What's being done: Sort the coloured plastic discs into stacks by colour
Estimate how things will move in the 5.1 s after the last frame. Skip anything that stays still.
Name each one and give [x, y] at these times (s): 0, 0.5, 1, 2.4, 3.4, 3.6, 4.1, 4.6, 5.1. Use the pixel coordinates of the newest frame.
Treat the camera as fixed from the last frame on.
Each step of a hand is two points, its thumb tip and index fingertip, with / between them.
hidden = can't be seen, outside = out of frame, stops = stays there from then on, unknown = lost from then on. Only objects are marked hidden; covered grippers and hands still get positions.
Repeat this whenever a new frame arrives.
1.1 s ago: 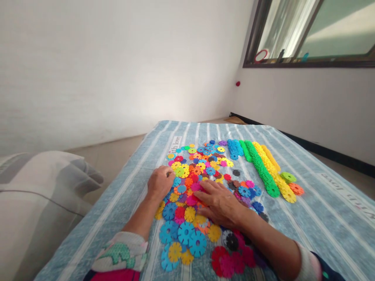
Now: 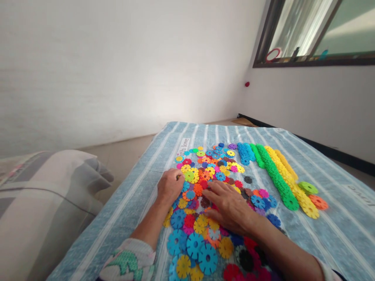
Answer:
small blue plastic disc: hidden hidden hidden [209, 197] [211, 198] [212, 193] [257, 155] [251, 156] [252, 160]
right hand: [205, 213]/[204, 199] [212, 232]/[218, 227] [221, 201]/[224, 206] [212, 200]/[211, 201] [213, 198]/[214, 202] [214, 194]/[212, 197] [262, 154]/[256, 158] [257, 156]/[251, 157] [254, 155]/[251, 158]

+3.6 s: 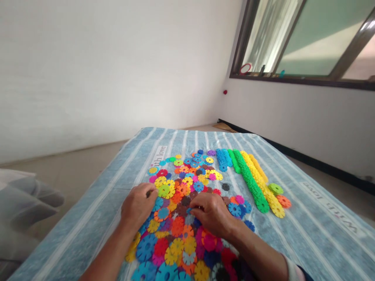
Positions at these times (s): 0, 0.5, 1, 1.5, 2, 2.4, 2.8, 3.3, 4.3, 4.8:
small blue plastic disc: [189, 211] [234, 163] [230, 164] [230, 169] stops
small blue plastic disc: hidden hidden hidden hidden hidden hidden hidden [143, 237] [160, 228] [187, 207]
left hand: [155, 190]/[157, 193] [155, 189]/[157, 192] [155, 190]/[157, 192] [155, 191]/[158, 193] [155, 193]/[160, 195] [151, 186]/[156, 185] [152, 186]/[156, 183] [150, 184]/[153, 185] [154, 186]/[155, 186] [155, 184]/[155, 185]
right hand: [192, 210]/[190, 215] [239, 162]/[234, 165] [235, 163]/[230, 164] [232, 163]/[229, 165] [190, 206]/[191, 214] [166, 218]/[171, 220] [168, 221]/[169, 211] [145, 244]/[141, 236] [170, 227]/[170, 226] [190, 210]/[190, 211]

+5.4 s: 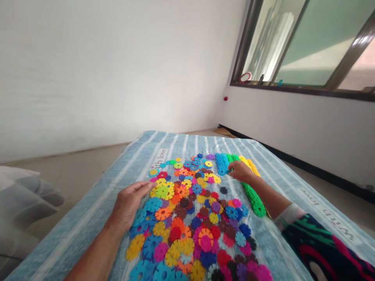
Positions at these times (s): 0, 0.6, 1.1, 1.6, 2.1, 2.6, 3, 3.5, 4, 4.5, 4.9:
left hand: [154, 185]/[152, 184] [155, 186]/[153, 184] [156, 185]/[153, 185] [157, 186]/[157, 187] [156, 187]/[157, 188] stops
right hand: [232, 173]/[227, 172] [233, 173]/[229, 171] [235, 168]/[232, 167] [208, 194]/[207, 196] [153, 246]/[158, 236] [185, 220]/[188, 217] [176, 235]/[181, 233] [165, 243]/[176, 244] [171, 234]/[171, 229] [176, 218]/[179, 221] [166, 219]/[167, 222]

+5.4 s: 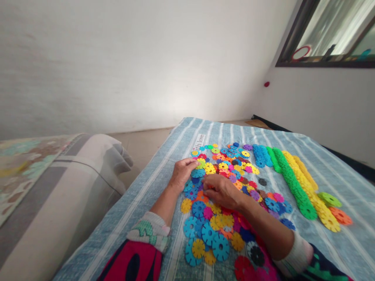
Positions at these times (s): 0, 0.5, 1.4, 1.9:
right hand: [207, 192]/[210, 195] [203, 197]/[205, 201] [200, 189]/[200, 190] [203, 189]/[202, 188]

